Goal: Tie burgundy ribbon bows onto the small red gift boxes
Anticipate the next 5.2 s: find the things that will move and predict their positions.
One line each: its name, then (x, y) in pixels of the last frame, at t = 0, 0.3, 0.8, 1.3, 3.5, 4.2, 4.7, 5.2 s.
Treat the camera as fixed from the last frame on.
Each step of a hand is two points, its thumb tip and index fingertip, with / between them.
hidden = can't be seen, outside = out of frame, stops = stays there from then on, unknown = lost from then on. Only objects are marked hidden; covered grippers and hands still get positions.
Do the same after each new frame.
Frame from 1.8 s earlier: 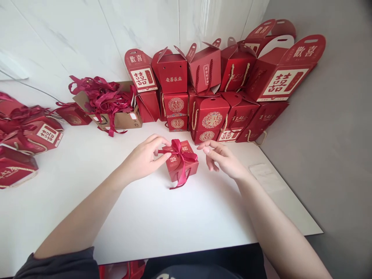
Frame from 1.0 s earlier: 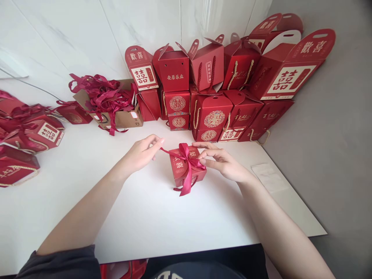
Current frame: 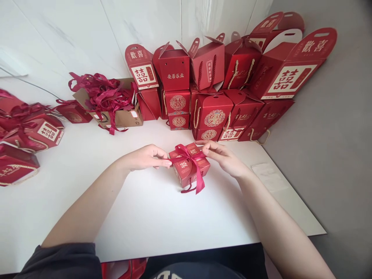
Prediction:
small red gift box with tied bow: (189, 164) (161, 171) (137, 186) (57, 158) (25, 138) stops
small red gift box with gold rope handle: (213, 112) (213, 112) (213, 112) (213, 112) (179, 130) (177, 156) (178, 156) (179, 159)
burgundy satin ribbon: hidden hidden hidden hidden hidden (101, 105) (126, 113) (177, 131)
left hand: (170, 165)/(167, 167) (151, 140)/(153, 135) (153, 191)/(142, 159) (67, 149)/outside unknown
right hand: (205, 149)/(206, 157) (204, 153)/(194, 169) (196, 168)/(194, 178) (192, 174)/(193, 183) (185, 144)/(180, 111) (190, 163)/(186, 156) (193, 156)/(192, 151) (187, 124)/(182, 124)

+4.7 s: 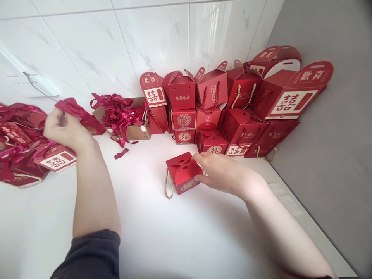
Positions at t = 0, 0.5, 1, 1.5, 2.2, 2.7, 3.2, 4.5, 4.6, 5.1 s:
burgundy satin ribbon: (138, 130) (185, 151) (194, 168) (201, 151) (184, 160) (225, 163) (200, 154) (199, 161) (206, 155) (206, 163)
right hand: (200, 174)/(199, 168) (195, 146)/(190, 144) (205, 138)/(200, 143) (215, 134)/(207, 138) (213, 149)/(217, 157) (230, 188)/(221, 206) (214, 141)/(213, 160) (211, 160)/(204, 175) (231, 165)/(213, 175) (223, 195)/(227, 208)

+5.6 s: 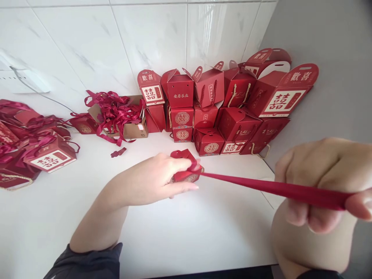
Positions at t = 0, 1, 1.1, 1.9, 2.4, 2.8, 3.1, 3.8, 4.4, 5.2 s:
small red gift box with gold rope handle: (185, 167) (185, 167) (185, 167) (185, 167) (185, 167) (185, 169) (186, 171) (190, 181) (196, 186) (200, 186)
burgundy satin ribbon: (262, 186) (212, 182) (225, 169) (223, 153) (251, 194) (236, 169) (217, 191) (210, 200) (212, 195) (227, 172)
left hand: (196, 189)/(188, 187) (167, 164)/(170, 121) unknown
right hand: (355, 232)/(320, 250) (320, 191)/(306, 218) (303, 184)/(292, 209) (245, 113)/(225, 128) (289, 97)/(302, 85) (232, 135)/(222, 138) (196, 153)/(199, 158) (194, 164)/(199, 168) (201, 171)/(206, 175) (215, 146)/(208, 151)

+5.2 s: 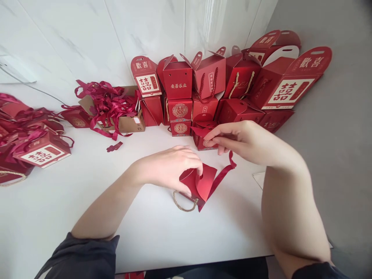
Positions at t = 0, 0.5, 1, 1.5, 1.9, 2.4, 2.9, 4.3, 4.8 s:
small red gift box with gold rope handle: (197, 183) (191, 170) (193, 171) (194, 171) (193, 171) (194, 171) (192, 171) (192, 171) (189, 169)
left hand: (194, 194)/(198, 179) (193, 173)/(189, 165) (197, 161)/(205, 160) (201, 163)/(204, 165) (200, 162)/(203, 163) (202, 163)/(206, 162) (199, 164)/(205, 162) (201, 159)/(204, 161) (193, 149)/(195, 152)
right hand: (213, 141)/(206, 145) (215, 156)/(220, 167) (214, 156)/(217, 166) (215, 159)/(213, 168) (216, 159)/(214, 169) (219, 160)/(214, 168) (218, 156)/(216, 169) (220, 158)/(215, 165) (212, 157)/(207, 154)

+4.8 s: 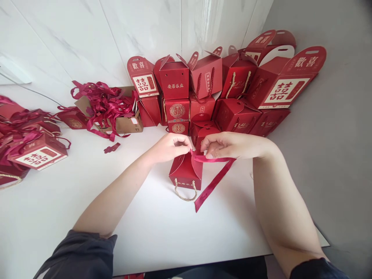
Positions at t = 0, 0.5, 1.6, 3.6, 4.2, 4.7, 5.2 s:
burgundy satin ribbon: (221, 170) (214, 166) (204, 177) (204, 169) (203, 170) (205, 176) (211, 178)
left hand: (190, 149)/(193, 152) (188, 156)/(183, 142) (177, 153)/(177, 155) (144, 133)/(146, 131) (182, 155)/(180, 148) (175, 174)/(157, 171) unknown
right hand: (209, 157)/(204, 155) (199, 135)/(190, 136) (180, 146)/(183, 157) (184, 153)/(181, 159) (202, 157)/(204, 154) (205, 166)/(204, 164) (201, 171)/(207, 168)

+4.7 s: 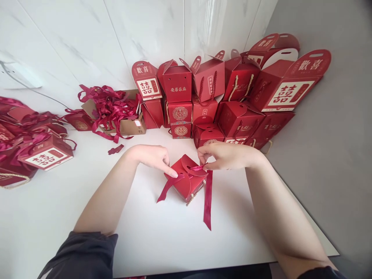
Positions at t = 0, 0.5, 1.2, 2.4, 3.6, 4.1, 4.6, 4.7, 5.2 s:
burgundy satin ribbon: (208, 178) (213, 181) (208, 209) stops
tan strap with dark red tag: hidden hidden hidden hidden hidden hidden (110, 108) (104, 104) (107, 120)
right hand: (207, 169)/(207, 167) (203, 174)/(209, 171) (179, 153)/(182, 154) (170, 161)/(179, 166) stops

